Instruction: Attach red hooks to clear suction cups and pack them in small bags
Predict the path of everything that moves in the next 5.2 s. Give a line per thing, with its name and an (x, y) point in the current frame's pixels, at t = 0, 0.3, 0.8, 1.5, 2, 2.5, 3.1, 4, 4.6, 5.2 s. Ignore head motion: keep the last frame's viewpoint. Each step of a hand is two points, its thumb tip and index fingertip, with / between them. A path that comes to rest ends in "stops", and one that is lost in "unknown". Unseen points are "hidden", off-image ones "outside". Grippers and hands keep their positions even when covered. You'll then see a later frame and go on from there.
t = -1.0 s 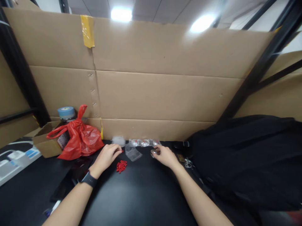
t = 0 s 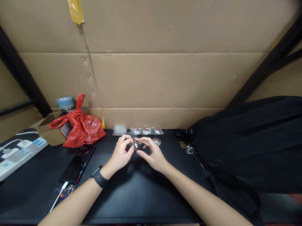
clear suction cup: (136, 145) (136, 144) (138, 145) (142, 157) stops
clear suction cup: (156, 142) (156, 142) (156, 142) (156, 142) (156, 141) (156, 140) (140, 143) (138, 146) (139, 146) (135, 151)
small red hook: (133, 144) (134, 145) (138, 148) (142, 155) (142, 155) (142, 155) hidden hidden hidden hidden
small red hook: hidden hidden hidden hidden (122, 146) (124, 141) (135, 145) (135, 146) (138, 149) (138, 151)
left hand: (134, 146)/(136, 148) (134, 146)/(135, 146) (132, 143)/(133, 144) (119, 146)/(126, 150) (120, 145)/(120, 147) (124, 142)/(124, 142) (134, 144)/(134, 145) (135, 147)/(135, 148) (135, 145)/(136, 146) (137, 153)/(140, 153)
right hand: (138, 152)/(138, 140) (139, 149)/(138, 143) (141, 148)/(140, 150) (147, 151)/(147, 152) (156, 144)/(154, 141) (156, 142)/(154, 137) (140, 150)/(140, 142) (137, 153)/(138, 144) (141, 147)/(141, 151) (141, 150)/(140, 152)

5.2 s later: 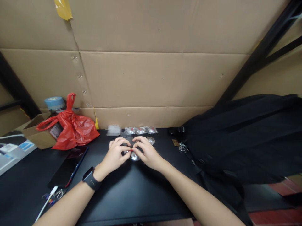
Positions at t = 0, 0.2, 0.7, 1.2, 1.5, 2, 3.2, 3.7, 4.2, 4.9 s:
clear suction cup: (135, 156) (135, 156) (135, 149) (134, 146) (134, 148) (135, 147) (142, 150) (137, 146) (134, 144) (131, 144)
clear suction cup: (128, 151) (128, 148) (126, 142) (131, 146) (132, 148) (133, 147) (142, 152) (137, 147) (133, 145) (131, 145)
small red hook: hidden hidden (137, 149) (137, 143) (137, 144) (139, 146) (143, 149) (138, 146) (135, 144) (133, 143)
small red hook: (131, 151) (130, 149) (127, 145) (128, 148) (128, 150) (131, 149) hidden hidden hidden hidden
small clear plastic bag: (128, 140) (128, 140) (128, 140) (128, 140) (128, 140) (128, 140) (134, 145) (134, 150) stops
left hand: (131, 152)/(134, 152) (129, 150)/(132, 149) (126, 146)/(129, 146) (130, 150)/(131, 152) (131, 152)/(133, 154) (129, 147)/(131, 147) (134, 163)/(139, 158) (134, 165)/(139, 160) (130, 161)/(133, 160) (124, 154)/(128, 150)
right hand: (134, 149)/(133, 151) (134, 153)/(134, 152) (138, 150)/(138, 151) (136, 146)/(137, 146) (135, 147)/(136, 146) (135, 153)/(133, 143) (141, 158)/(140, 149) (140, 150)/(138, 145) (138, 151)/(135, 147) (145, 158)/(138, 150)

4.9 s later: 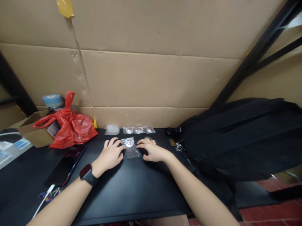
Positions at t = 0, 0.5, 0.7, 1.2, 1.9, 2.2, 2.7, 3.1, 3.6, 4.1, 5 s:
clear suction cup: (129, 143) (131, 144) (130, 146) (132, 146) (129, 145) (129, 146) (132, 141) (135, 134) stops
clear suction cup: (129, 144) (130, 145) (129, 146) (131, 147) (129, 146) (129, 147) (132, 141) (135, 135) stops
clear suction cup: (149, 139) (149, 139) (149, 139) (149, 139) (149, 139) hidden hidden hidden (148, 140) (148, 140) (130, 144)
small red hook: hidden hidden hidden hidden hidden hidden hidden hidden hidden (115, 150) (123, 143)
small clear plastic bag: (131, 148) (130, 145) (130, 145) (132, 146) (129, 145) (129, 146) (132, 141) (135, 134) stops
left hand: (122, 153)/(126, 149) (124, 148)/(125, 151) (124, 148)/(124, 152) (125, 148)/(125, 148) (124, 148)/(126, 140) (123, 146)/(124, 139) (115, 141)/(117, 139) (116, 145)/(118, 145) (118, 151)/(116, 151) (117, 149)/(115, 151) (125, 144)/(125, 145)
right hand: (143, 157)/(136, 149) (136, 147)/(136, 148) (136, 146)/(137, 149) (135, 149)/(131, 138) (134, 147)/(133, 140) (137, 148)/(134, 142) (132, 150)/(130, 145) (133, 143)/(132, 137) (148, 143)/(145, 137) (148, 143)/(145, 138) (130, 152)/(130, 139)

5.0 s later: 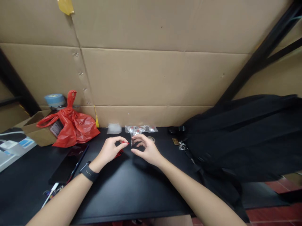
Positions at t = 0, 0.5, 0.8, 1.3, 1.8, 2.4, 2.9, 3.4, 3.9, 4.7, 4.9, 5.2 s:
clear suction cup: (133, 143) (131, 143) (131, 143) (134, 149) (140, 153) stops
clear suction cup: (151, 139) (151, 139) (151, 139) (151, 139) (151, 139) (150, 139) (147, 136) (134, 143) (133, 145) (135, 156) (130, 159) (132, 159)
small red hook: (126, 143) (128, 143) (132, 144) (136, 147) (141, 150) stops
small red hook: hidden hidden hidden hidden hidden (120, 149) (126, 143) (131, 145) (131, 145) (134, 153) (133, 156) (134, 157)
left hand: (127, 144)/(127, 145) (129, 144)/(131, 145) (130, 144)/(131, 145) (119, 135)/(120, 134) (121, 151)/(122, 149) (122, 148)/(122, 150) (125, 143)/(125, 144) (131, 146)/(132, 146) (130, 144)/(132, 146) (131, 150)/(133, 146) (120, 144)/(123, 144) (122, 150)/(122, 150)
right hand: (132, 151)/(133, 138) (130, 152)/(132, 140) (132, 148)/(133, 146) (138, 148)/(138, 149) (142, 151)/(142, 148) (150, 142)/(148, 136) (145, 140)/(145, 134) (134, 151)/(135, 139) (132, 154)/(136, 141) (135, 151)/(136, 155) (134, 155)/(136, 157) (146, 145)/(143, 139)

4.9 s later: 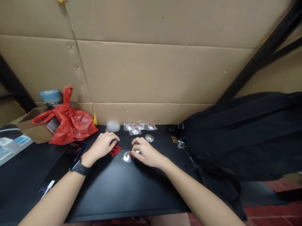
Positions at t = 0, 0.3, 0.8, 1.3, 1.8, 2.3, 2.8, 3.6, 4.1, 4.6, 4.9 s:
clear suction cup: (138, 151) (138, 151) (139, 150) (139, 150) (130, 143) (130, 142) (134, 141) (144, 132) (146, 149) (141, 146) (139, 144)
clear suction cup: (128, 157) (129, 157) (129, 157) (131, 156) (129, 143) (130, 142) (133, 141) (142, 132) (145, 151) (140, 147) (138, 145)
small red hook: (141, 147) (141, 147) (140, 148) (141, 147) (133, 143) (134, 142) (138, 141) (147, 132) (147, 147) (143, 144) (140, 143)
small red hook: (131, 154) (132, 155) (132, 155) (131, 153) (126, 141) (127, 143) (130, 142) hidden hidden hidden hidden
small clear plastic bag: hidden hidden hidden hidden hidden hidden hidden (140, 149) (134, 143) (135, 146) (136, 147)
left hand: (118, 142)/(121, 142) (120, 147)/(120, 148) (123, 147)/(123, 147) (132, 153)/(131, 155) (126, 140)/(125, 142) (129, 143)/(128, 144) (117, 137)/(118, 132) (138, 158)/(137, 160) (138, 161)/(142, 152) (137, 165)/(142, 157) (137, 166)/(142, 158)
right hand: (132, 153)/(133, 155) (144, 143)/(142, 137) (141, 149)/(137, 145) (142, 148)/(141, 150) (132, 143)/(133, 145) (131, 147)/(131, 138) (132, 147)/(133, 138) (142, 138)/(141, 129) (146, 154)/(144, 150) (144, 152)/(140, 144) (142, 146)/(137, 141)

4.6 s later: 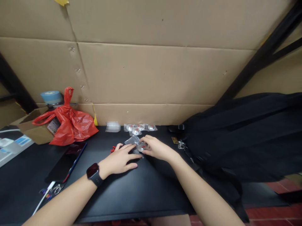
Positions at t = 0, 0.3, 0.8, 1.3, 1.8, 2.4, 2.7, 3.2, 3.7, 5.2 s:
clear suction cup: (141, 147) (139, 145) (135, 142) (135, 143) (133, 143) (134, 143) (135, 140) (147, 131) stops
clear suction cup: (141, 148) (139, 146) (135, 142) (134, 144) (133, 144) (133, 143) (134, 141) (146, 131) stops
clear suction cup: (149, 138) (149, 138) (149, 138) (149, 138) (149, 138) (149, 138) (149, 138) (149, 138) (149, 139) (130, 143)
small red hook: (143, 145) (140, 144) (137, 141) hidden hidden (136, 143) (137, 139) (148, 129) hidden (148, 130)
small red hook: hidden hidden hidden hidden hidden hidden hidden hidden (121, 147) (128, 143)
small clear plastic bag: (135, 146) (136, 148) (135, 147) (135, 144) (133, 143) (133, 143) (133, 141) (147, 131) stops
left hand: (137, 166)/(142, 158) (137, 167)/(142, 158) (135, 158)/(136, 158) (129, 145)/(132, 141) (130, 148)/(132, 144) (127, 143)/(128, 145) (125, 140)/(127, 144) (120, 142)/(120, 144) (122, 147)/(122, 149) (128, 144)/(125, 141)
right hand: (144, 152)/(140, 145) (142, 147)/(137, 142) (139, 149)/(138, 146) (138, 151)/(137, 145) (136, 148)/(133, 143) (136, 145)/(133, 139) (139, 141)/(138, 132) (152, 130)/(151, 125) (149, 143)/(148, 138) (128, 151)/(132, 142)

